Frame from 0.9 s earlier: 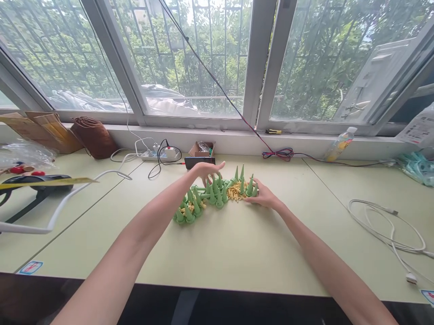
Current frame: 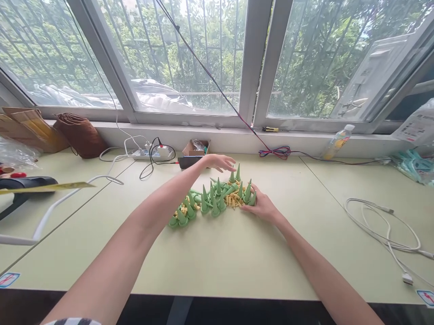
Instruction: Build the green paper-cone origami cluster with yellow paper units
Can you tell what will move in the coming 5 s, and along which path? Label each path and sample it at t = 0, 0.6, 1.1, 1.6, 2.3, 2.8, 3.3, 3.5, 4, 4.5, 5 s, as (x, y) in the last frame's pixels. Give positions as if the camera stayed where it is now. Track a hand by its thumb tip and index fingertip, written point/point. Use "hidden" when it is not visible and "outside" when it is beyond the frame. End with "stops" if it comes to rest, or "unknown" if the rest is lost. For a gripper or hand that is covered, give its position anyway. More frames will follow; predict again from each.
green cone: hidden hidden hidden (230, 190) (223, 208) (224, 214) (224, 213) (227, 216) (227, 218) (226, 216) (226, 213)
left hand: (237, 172)/(237, 163) (245, 173)/(243, 176) (246, 179)/(242, 181) (237, 181)/(234, 181) (227, 212)/(219, 219) (225, 212)/(224, 214) (223, 209)/(227, 210) (226, 213)/(229, 215) (228, 215)/(229, 218) (228, 214)/(227, 220) (228, 212)/(224, 219)
right hand: (242, 208)/(245, 183) (243, 206)/(244, 185) (242, 205)/(248, 182) (241, 204)/(249, 182) (247, 197)/(257, 177) (243, 205)/(245, 213) (239, 210)/(236, 205) (240, 210)/(236, 209) (239, 211)/(237, 213) (239, 209)/(239, 211) (240, 208)/(240, 211)

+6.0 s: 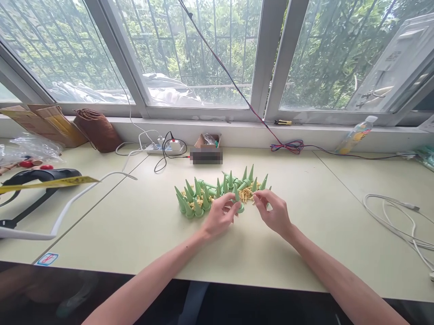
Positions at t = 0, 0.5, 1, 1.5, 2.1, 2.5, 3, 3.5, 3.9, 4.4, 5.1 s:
small yellow piece: (254, 194) (249, 201) (247, 202) stops
left hand: (242, 203)/(240, 204) (236, 196)/(241, 196) (241, 200)/(241, 202) (239, 199)/(234, 202) (237, 197)/(235, 205) (240, 199)/(237, 208) (238, 198)/(234, 208) (240, 200)/(237, 207) (240, 201)/(239, 205) (243, 205)/(243, 203) (242, 208)/(243, 201)
right hand: (257, 197)/(254, 199) (254, 203)/(250, 204) (252, 205)/(248, 205) (251, 207)/(247, 207) (251, 208)/(246, 208) (249, 208)/(245, 208) (249, 207)/(244, 207) (248, 207)/(244, 207) (248, 206)/(245, 208) stops

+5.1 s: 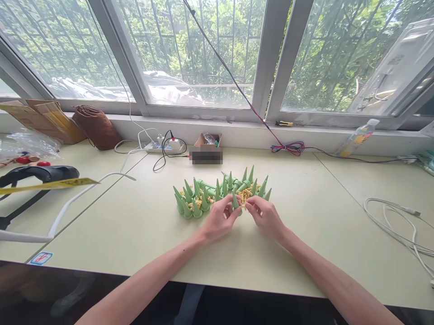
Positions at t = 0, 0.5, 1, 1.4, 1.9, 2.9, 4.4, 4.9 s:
right hand: (247, 204)/(246, 209) (246, 207)/(242, 205) (245, 207)/(240, 204) (245, 207)/(243, 203) (245, 207)/(244, 199) (246, 209)/(240, 209) (247, 205)/(244, 207) (249, 203)/(249, 214)

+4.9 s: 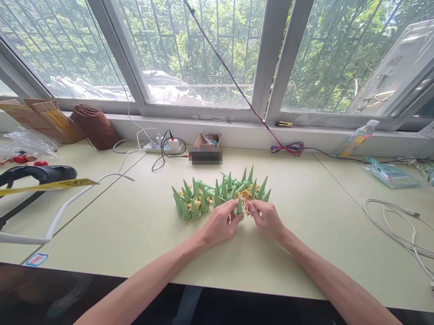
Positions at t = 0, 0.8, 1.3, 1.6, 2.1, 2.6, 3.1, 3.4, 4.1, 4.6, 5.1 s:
green cone: (239, 208) (240, 209) (239, 207) (240, 207) (241, 210) (241, 211) (241, 212) (242, 207) (239, 214) stops
left hand: (241, 215)/(246, 204) (241, 216)/(246, 204) (241, 215)/(246, 205) (242, 216)/(245, 203) (242, 217)/(247, 202) (243, 218)/(248, 210) (237, 220)/(245, 211) (237, 210)/(243, 205) (242, 205)/(244, 208) (244, 211)/(246, 205) (245, 213)/(245, 205)
right hand: (249, 204)/(248, 214) (249, 204)/(248, 214) (249, 202)/(244, 201) (245, 206)/(245, 212) (246, 207)/(256, 219) (245, 210)/(254, 224) (247, 206)/(257, 217) stops

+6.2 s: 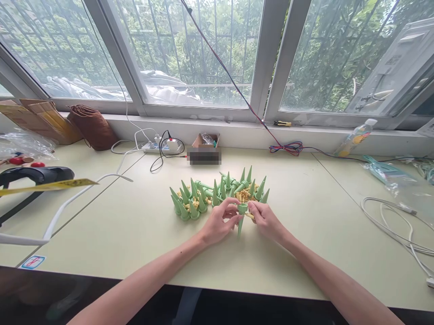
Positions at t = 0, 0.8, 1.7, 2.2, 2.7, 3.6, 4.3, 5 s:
left hand: (244, 216)/(241, 207) (239, 216)/(239, 208) (236, 201)/(235, 222) (243, 211)/(240, 224) (244, 216)/(240, 223) (244, 217)/(246, 212) (242, 217)/(248, 211) (239, 207)/(239, 211)

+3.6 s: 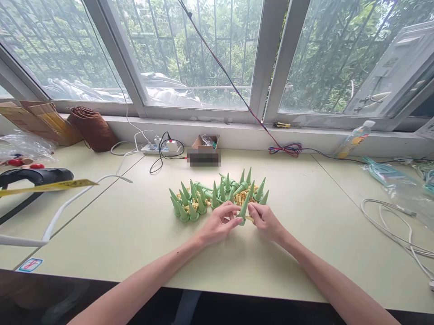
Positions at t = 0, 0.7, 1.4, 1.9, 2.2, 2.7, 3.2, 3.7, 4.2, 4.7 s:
green cone: (244, 210) (243, 214) (239, 214) (239, 223) (241, 223) (241, 221) (242, 221) (243, 221) (242, 220) (243, 217)
left hand: (243, 219)/(245, 213) (241, 218)/(248, 213) (239, 208)/(238, 213) (244, 213)/(237, 227) (245, 217)/(239, 227) (246, 221)/(237, 228) (245, 220)/(237, 227) (246, 220)/(239, 228) (245, 222)/(238, 227) (244, 223)/(243, 225)

